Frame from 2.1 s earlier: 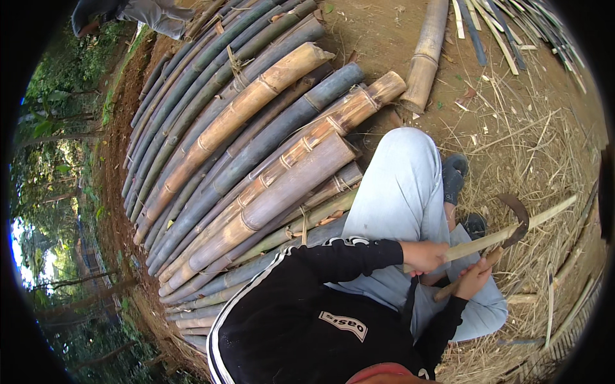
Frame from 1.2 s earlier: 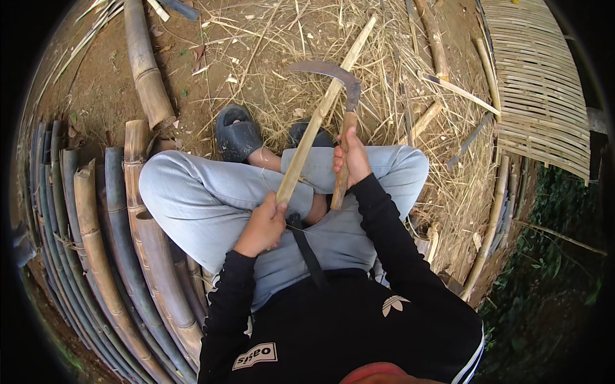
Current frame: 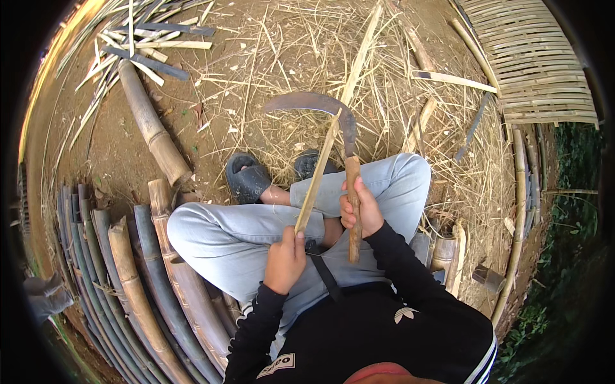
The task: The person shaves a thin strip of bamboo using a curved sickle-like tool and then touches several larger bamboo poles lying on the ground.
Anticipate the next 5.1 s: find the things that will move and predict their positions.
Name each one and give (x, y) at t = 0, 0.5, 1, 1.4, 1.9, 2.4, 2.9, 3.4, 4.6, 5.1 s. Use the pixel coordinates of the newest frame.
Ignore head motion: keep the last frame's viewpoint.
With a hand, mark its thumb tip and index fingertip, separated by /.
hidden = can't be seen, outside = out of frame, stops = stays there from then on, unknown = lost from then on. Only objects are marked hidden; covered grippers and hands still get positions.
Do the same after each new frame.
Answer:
curved sickle with wooden handle: (350, 152) (362, 124) (371, 101) (368, 47) (310, 98) (350, 58) (319, 131) (335, 156) (350, 151) (401, 141)
thin pale bamboo strip: (336, 122) (266, 143) (289, 87) (256, 71) (227, 77) (284, 91) (273, 92) (294, 116) (275, 113) (275, 111)
left hand: (302, 235)/(296, 236) (255, 276)/(242, 269) (291, 234)/(274, 220) (273, 244)/(289, 219) (259, 251)/(274, 232) (266, 253)/(278, 241) (270, 256)/(279, 243) (280, 263)/(286, 255) (273, 256)/(290, 251) (264, 263)/(292, 261)
right hand: (360, 176)/(343, 189) (350, 161)/(339, 161) (351, 150)/(340, 140) (382, 105)/(351, 102) (341, 150)/(322, 157) (360, 92)/(344, 107) (344, 153)/(330, 162) (352, 178)/(336, 190) (369, 190)/(347, 199) (408, 169)/(387, 178)

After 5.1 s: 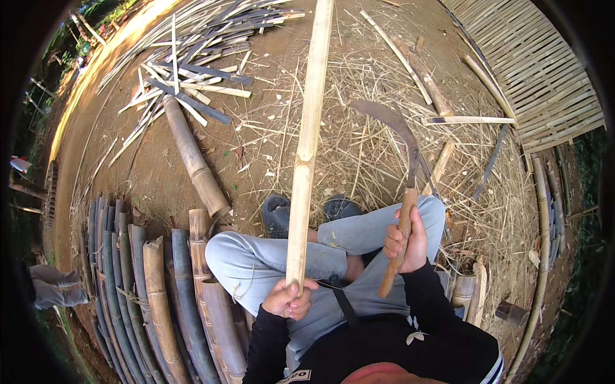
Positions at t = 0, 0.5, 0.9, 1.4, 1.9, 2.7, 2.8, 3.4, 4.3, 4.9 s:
curved sickle with wooden handle: (411, 183) (384, 201) (384, 208) (377, 210) (372, 209) (367, 203) (364, 202) (336, 196) stops
thin pale bamboo strip: (306, 159) (294, 185) (270, 170) (231, 150) (232, 151) (304, 164) (311, 161) (343, 179) stops
left hand: (289, 284)/(314, 286) (303, 265)/(310, 265) (289, 261)/(301, 264) (273, 243)/(284, 249) (277, 239)/(288, 247) (329, 241)/(338, 248) (336, 241)/(344, 248) (320, 267)/(302, 257) (222, 247)/(197, 245) (245, 231)/(229, 231)
right hand: (419, 208)/(400, 217) (386, 216)/(375, 226) (383, 224)/(373, 234) (377, 225)/(370, 235) (376, 222)/(369, 233) (367, 217)/(362, 227) (365, 217)/(361, 227) (358, 231)/(352, 228) stops

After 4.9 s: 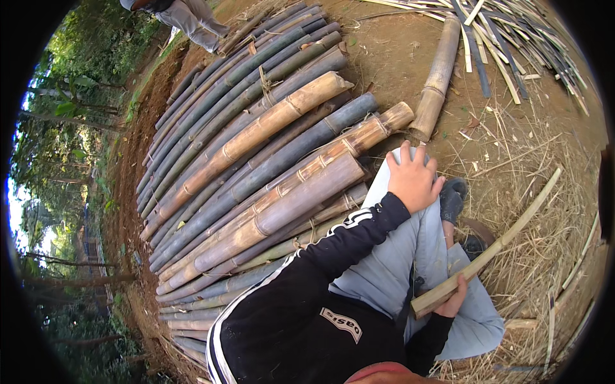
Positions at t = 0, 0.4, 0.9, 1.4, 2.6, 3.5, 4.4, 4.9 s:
curved sickle with wooden handle: (486, 240) (486, 238) (486, 237) (487, 237) (484, 235) (485, 244) (464, 249) (424, 258)
thick purplish-tan bamboo pole: (258, 226) (258, 226) (258, 226) (258, 226) (255, 228) (241, 210) hidden hidden
left hand: (441, 180)/(431, 163) (441, 180)/(432, 161) (442, 181)/(432, 163) (441, 180)/(431, 164) (386, 137)/(383, 137) (323, 96)/(311, 103) (447, 155)/(435, 149) (456, 147)/(444, 139)
right hand: (461, 278)/(457, 271) (464, 276)/(458, 270) (463, 276)/(460, 269) (463, 276)/(460, 269) (466, 276)/(458, 271) (460, 279)/(459, 276) (449, 251)/(449, 252) (449, 249)/(448, 247)

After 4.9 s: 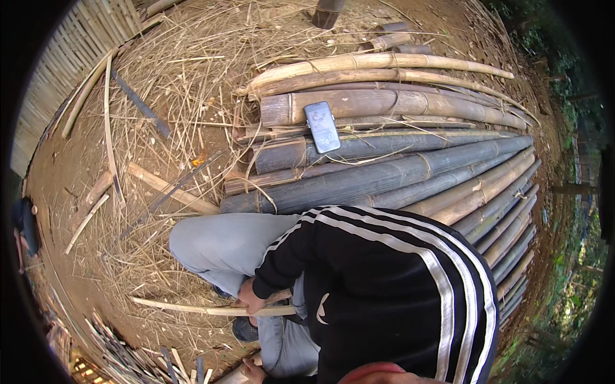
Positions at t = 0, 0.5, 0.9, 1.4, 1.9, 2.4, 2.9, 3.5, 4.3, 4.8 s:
curved sickle with wooden handle: (274, 298) (244, 300) (246, 296) (216, 299) (215, 294) (214, 291) (212, 283) stops
thin pale bamboo strip: (209, 311) (207, 309) (211, 307) (203, 297) (199, 297) (195, 297) (191, 288) (196, 292) (194, 283) (202, 286)
blue-gray bamboo pole: (396, 375) (396, 375) (396, 375) (396, 375) (396, 375) (396, 375) (389, 367) (397, 363) stops
left hand: (241, 355)/(249, 356) (247, 359)/(258, 360) (248, 361)/(256, 359) (359, 352)/(358, 359) (354, 296)/(360, 294) (375, 350)/(379, 354) (347, 351)/(360, 357) (348, 347)/(358, 358) (326, 365)/(338, 370) (327, 364)/(337, 361)
right hand: (252, 313)/(251, 301) (256, 308)/(255, 296) (258, 304)/(254, 290) (241, 279)/(236, 274) (229, 276)/(232, 266) (227, 271)/(230, 264) (227, 260)/(229, 253) (226, 268)/(230, 258) (231, 258)/(232, 255) (241, 268)/(237, 265)

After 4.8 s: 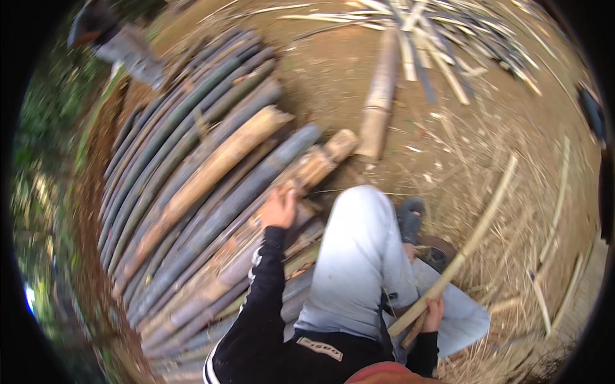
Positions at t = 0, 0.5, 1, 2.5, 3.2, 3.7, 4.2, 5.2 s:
curved sickle with wooden handle: (450, 261) (437, 277) (439, 278) (448, 254) stops
right hand: (429, 301)/(431, 293) (418, 295)/(420, 292) (418, 293)/(419, 290) (429, 296)/(430, 287) (430, 295)/(431, 286) (432, 293)/(433, 285) (428, 295)/(429, 288) (426, 291)/(427, 288)

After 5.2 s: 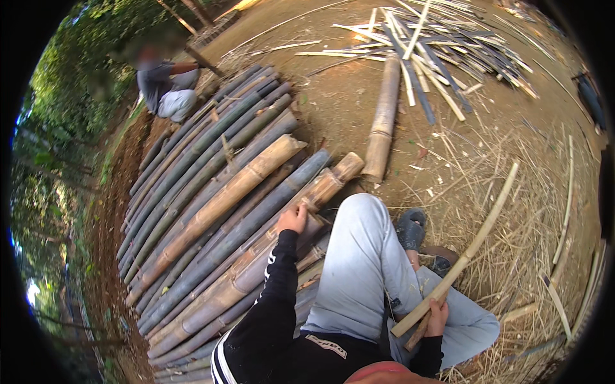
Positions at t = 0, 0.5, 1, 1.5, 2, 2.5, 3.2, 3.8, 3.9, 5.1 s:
curved sickle with wooden handle: (454, 264) (453, 261) (457, 260) (463, 263) (488, 310) (465, 267) (454, 274) (468, 277) (447, 286) (441, 296)
thin pale bamboo strip: (465, 259) (466, 257) (468, 254) (461, 249) (454, 242) (440, 238) (439, 242) stops
left hand: (304, 204)/(299, 210) (304, 204)/(299, 210) (303, 204)/(299, 203) (411, 310)/(414, 290) (405, 276)/(409, 290) (371, 273)/(380, 291) (371, 274)/(379, 289) (377, 281)/(380, 290) stops
right hand: (432, 299)/(434, 297) (435, 300)/(436, 294) (437, 299)/(438, 294) (439, 280)/(440, 276) (461, 312)/(461, 309) (463, 289)/(445, 289) (457, 288)/(440, 293) (463, 295)/(445, 295) (453, 294)/(435, 298) (444, 308)/(425, 311)

